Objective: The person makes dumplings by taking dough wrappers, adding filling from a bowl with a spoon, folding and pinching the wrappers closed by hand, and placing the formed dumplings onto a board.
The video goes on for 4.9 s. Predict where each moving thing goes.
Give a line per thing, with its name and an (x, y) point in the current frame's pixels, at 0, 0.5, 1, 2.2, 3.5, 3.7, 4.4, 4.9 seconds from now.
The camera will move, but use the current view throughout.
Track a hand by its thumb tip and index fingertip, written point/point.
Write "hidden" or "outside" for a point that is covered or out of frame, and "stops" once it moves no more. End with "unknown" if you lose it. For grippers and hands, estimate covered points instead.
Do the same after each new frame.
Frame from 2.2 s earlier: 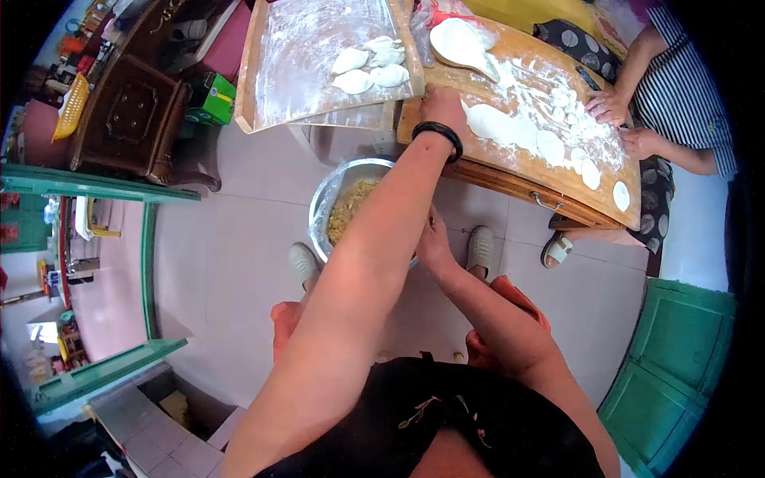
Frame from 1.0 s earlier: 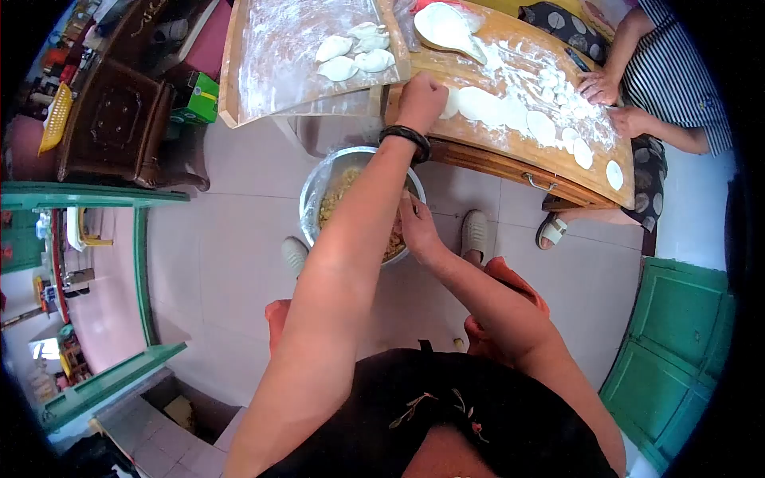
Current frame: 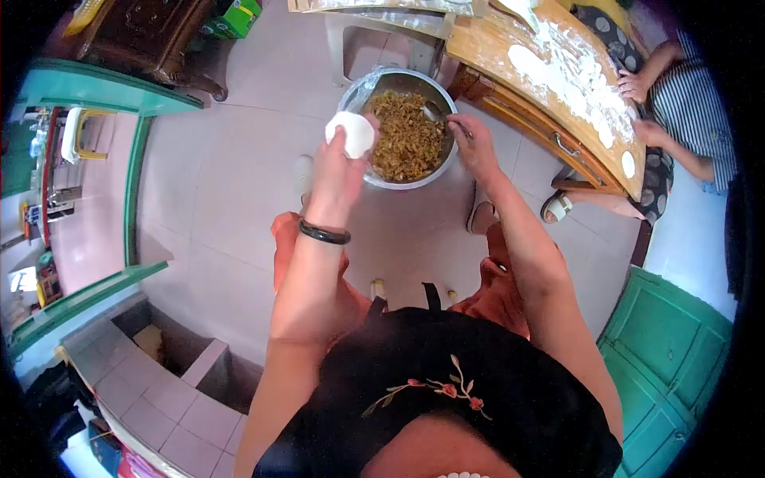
metal spoon: (438, 117) (421, 115) (449, 147) (387, 138) (389, 156) (406, 131) (433, 160) (420, 119)
round white dumpling wrapper: (350, 134) (339, 111) (334, 128) (358, 163) stops
left hand: (342, 124)/(357, 115) (327, 102)/(342, 90) (321, 115)/(331, 108) (350, 156)/(352, 152) (342, 150)/(350, 150) (341, 153)/(352, 155) stops
right hand: (453, 123)/(452, 115) (420, 125)/(418, 120) (466, 134)/(460, 142) (397, 153)/(390, 143) (406, 153)/(401, 154) (418, 129)/(417, 129) (447, 148)/(438, 150) (432, 116)/(426, 119)

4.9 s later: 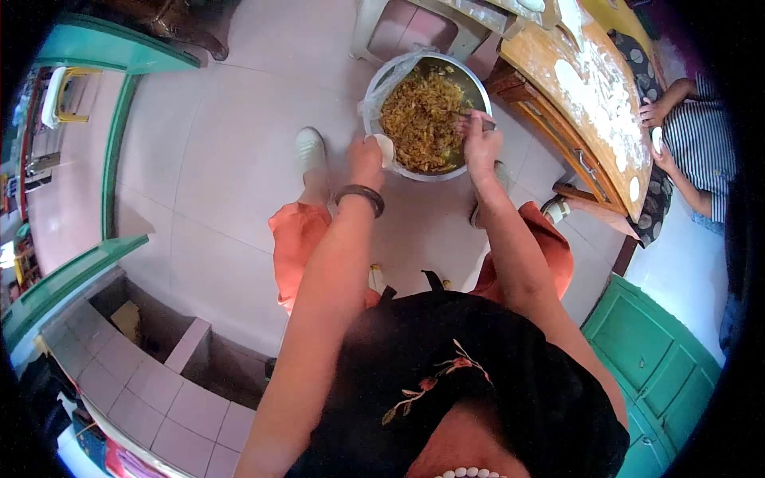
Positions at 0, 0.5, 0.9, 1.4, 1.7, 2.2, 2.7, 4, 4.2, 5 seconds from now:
metal spoon: (461, 114) (462, 122) (453, 118) (441, 132) (440, 137) (439, 135) (434, 140) (456, 122) (456, 124) (503, 122)
round white dumpling wrapper: (382, 149) (375, 140) (388, 126) (380, 124) (378, 122) (375, 123) (373, 123) (429, 94) stops
left hand: (372, 137)/(379, 139) (363, 133)/(365, 129) (372, 112)/(381, 108) (373, 112)/(375, 106) (367, 111)/(373, 106) (361, 111)/(368, 106) (356, 112)/(365, 108) (413, 78)/(431, 73) (410, 73)/(430, 69) (408, 80)/(426, 78)
right hand: (475, 114)/(466, 114) (480, 134)/(473, 128) (468, 121)/(459, 118) (451, 127)/(442, 127) (464, 132)/(453, 130) (468, 135)/(455, 134) (464, 139)/(451, 138) (470, 168)/(464, 149) (468, 171)/(464, 149) (532, 164)/(524, 144)

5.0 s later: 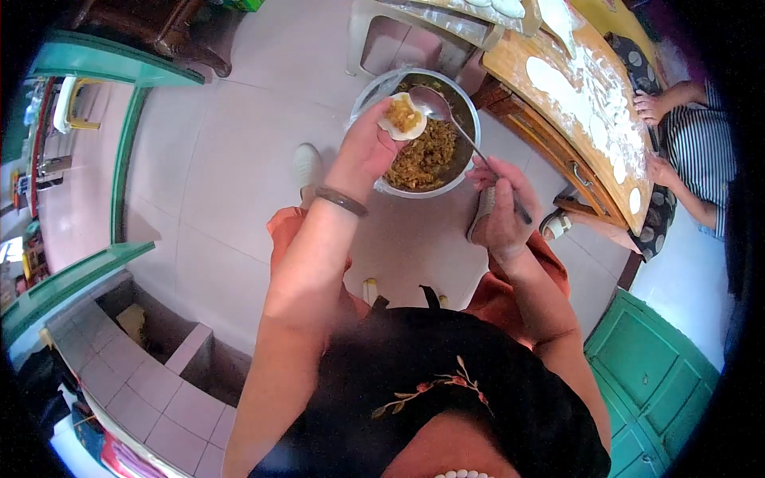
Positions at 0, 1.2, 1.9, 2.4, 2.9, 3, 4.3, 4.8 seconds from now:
metal spoon: (467, 139) (483, 135) hidden hidden hidden hidden hidden hidden
round white dumpling wrapper: (403, 117) (393, 112) (414, 126) (431, 132) (431, 134) (428, 136) (449, 151) (432, 126)
left hand: (381, 101)/(400, 97) (369, 91)/(396, 86) (398, 105)/(423, 106) (436, 125)/(445, 118) (440, 132)/(444, 118) (440, 136)/(438, 114) (443, 133)/(452, 143) (418, 105)/(439, 102)
right hand: (499, 181)/(490, 160) (526, 140)/(504, 138) (429, 145)/(433, 137) (441, 130)/(452, 125) (443, 135)/(445, 126) (444, 137)/(445, 129) (459, 125)/(452, 117) (450, 131)/(443, 128)

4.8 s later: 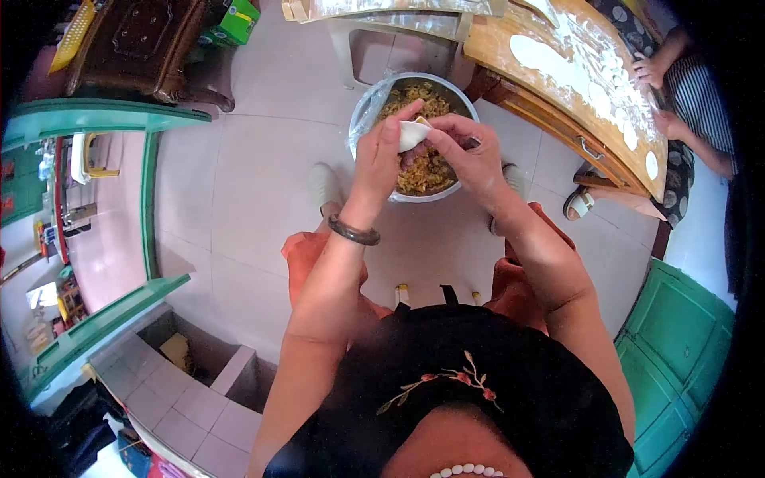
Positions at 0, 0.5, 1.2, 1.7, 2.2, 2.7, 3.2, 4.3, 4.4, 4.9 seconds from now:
round white dumpling wrapper: (412, 134) (418, 137) (419, 139) (418, 140) (426, 148) (422, 138) (439, 150) (432, 146) (431, 144) (426, 151)
left hand: (392, 117)/(417, 107) (401, 118)/(423, 106) (408, 123)/(426, 108) (409, 123)/(426, 108) (414, 126)/(438, 119) (410, 119)/(445, 126) (428, 125)/(455, 138) (411, 117)/(458, 124) (400, 109)/(451, 109) (397, 110)/(428, 109)
right hand: (430, 135)/(425, 133) (431, 138)/(430, 134) (433, 136)/(436, 126) (426, 140)/(426, 131) (434, 138)/(434, 138) (430, 126)/(427, 103) (439, 127)/(427, 93) (464, 126)/(447, 88) (470, 119)/(456, 87) (430, 142)/(434, 146)

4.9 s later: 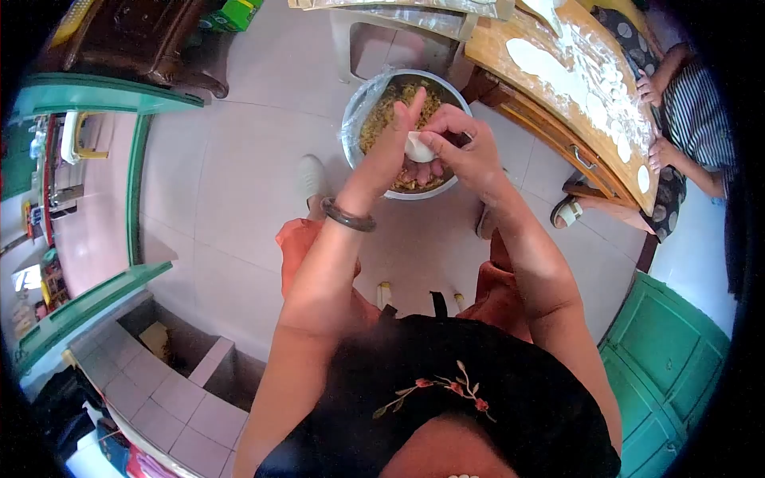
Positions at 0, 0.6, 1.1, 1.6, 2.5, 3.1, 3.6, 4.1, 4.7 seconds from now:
metal spoon: hidden hidden (446, 130) (453, 133) (478, 142) (485, 139) (491, 139) (475, 158) (479, 158)
round white dumpling wrapper: (420, 147) (415, 119) (349, 106) (350, 113) outside outside stops
left hand: (395, 102)/(425, 105) (422, 120)/(426, 115) (365, 105)/(361, 93) (366, 116)/(361, 104) outside outside outside (530, 58)/(529, 43) (522, 42)/(514, 40)
right hand: (426, 137)/(428, 141) (476, 114)/(456, 97) (466, 125)/(460, 130) (458, 148)/(462, 145) (484, 142)/(483, 145) (497, 138)/(493, 141) (500, 138)/(495, 141) (472, 156)/(467, 153) (479, 159)/(473, 154)

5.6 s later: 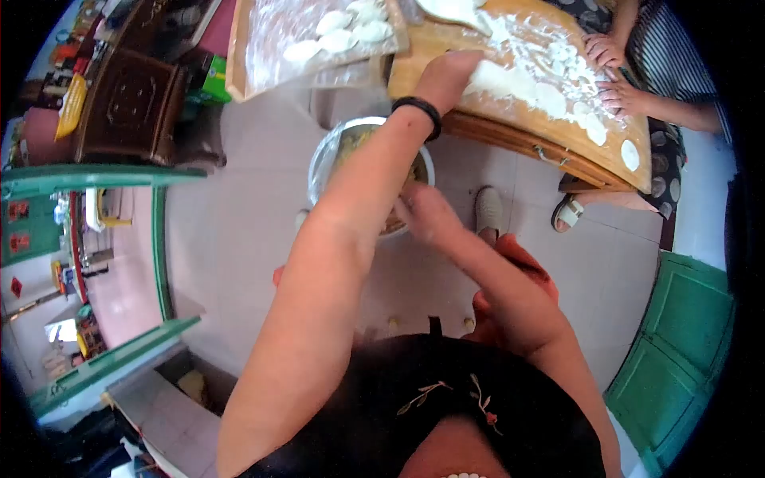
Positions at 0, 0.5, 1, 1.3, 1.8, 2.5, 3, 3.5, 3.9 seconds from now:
metal spoon: (408, 183) (409, 176) (403, 169) (415, 173) (393, 165) (335, 214) (332, 215) (351, 207) (352, 220)
round white dumpling wrapper: (473, 79) (298, 213) (300, 203) (307, 204) (317, 196) (326, 187) (329, 186) (326, 185) (322, 183)
left hand: (472, 73)/(476, 64) (293, 211)/(295, 196) (283, 199)/(297, 185) (284, 197)/(300, 184) (295, 192)/(308, 178) (301, 188)/(316, 173) stops
right hand: (397, 201)/(396, 193) (411, 180)/(409, 169) (409, 161)/(405, 162) (427, 162)/(417, 165) (426, 157)/(412, 160) (359, 239)/(344, 226) (359, 245)/(343, 233) (375, 228)/(363, 218) (384, 248)/(365, 237)

